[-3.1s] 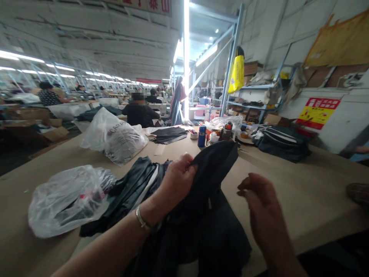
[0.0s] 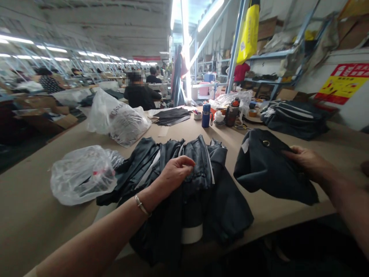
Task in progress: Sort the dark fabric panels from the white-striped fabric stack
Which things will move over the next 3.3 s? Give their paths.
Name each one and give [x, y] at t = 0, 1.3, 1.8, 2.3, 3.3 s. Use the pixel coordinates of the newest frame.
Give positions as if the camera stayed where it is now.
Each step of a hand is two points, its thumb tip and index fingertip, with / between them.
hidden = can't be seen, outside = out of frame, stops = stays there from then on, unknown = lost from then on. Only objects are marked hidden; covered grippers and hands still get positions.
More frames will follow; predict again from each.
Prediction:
dark fabric bag panel with zipper: hidden [257, 167] [264, 141] [258, 163] [266, 175]

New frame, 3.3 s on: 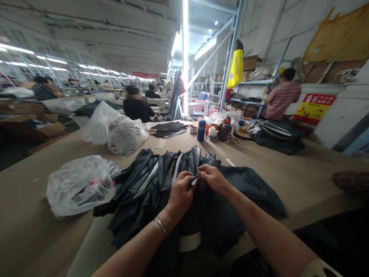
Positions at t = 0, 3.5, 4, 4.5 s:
dark fabric bag panel with zipper: [212, 199] [240, 218] [285, 185] hidden
right hand: [199, 172]/[197, 170] [265, 206]/[256, 210] [296, 155]/[289, 150] unknown

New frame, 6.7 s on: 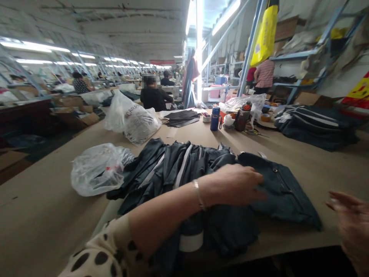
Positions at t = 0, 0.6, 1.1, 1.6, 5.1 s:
dark fabric bag panel with zipper: hidden [204, 201] [204, 207] [217, 208] hidden
left hand: [264, 196]/[259, 186] [193, 177]/[197, 169] [190, 170]/[196, 165] [193, 234]/[203, 228] [246, 177]/[250, 183]
right hand: [318, 199]/[315, 190] [201, 183]/[198, 176] [208, 182]/[205, 171] [220, 182]/[215, 179] [311, 244]/[280, 217]

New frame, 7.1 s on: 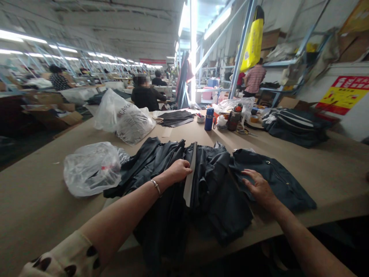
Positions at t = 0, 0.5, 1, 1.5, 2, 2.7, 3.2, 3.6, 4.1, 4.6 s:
dark fabric bag panel with zipper: [216, 189] [224, 191] [216, 177] [226, 187] [245, 185] [269, 216] [236, 211] [243, 223] [276, 191] hidden
left hand: [192, 170]/[188, 173] [203, 162]/[199, 168] [229, 171]/[226, 160] [227, 176]/[232, 174] [228, 212]/[239, 208] [252, 176]/[238, 176] [258, 179]/[248, 180] unknown
right hand: [243, 179]/[241, 173] [212, 157]/[203, 157] [235, 166]/[236, 170] [239, 183]/[237, 176] [270, 180]/[251, 183] [310, 206]/[287, 216] [264, 202]/[259, 200] [270, 185]/[255, 189] [281, 170]/[282, 177] unknown

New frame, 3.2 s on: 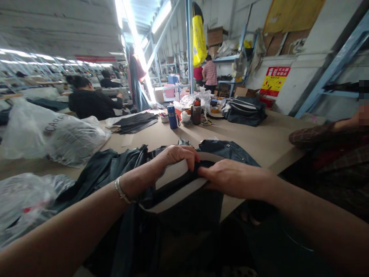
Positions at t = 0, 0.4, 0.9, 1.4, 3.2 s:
dark fabric bag panel with zipper: [184, 204] [199, 211] [232, 171] hidden [222, 160]
dark fabric panel with white stripe: hidden hidden [179, 183] [179, 183] [155, 175]
right hand: [209, 186]/[206, 186] [212, 170]/[205, 176] [229, 152]/[232, 158] unknown

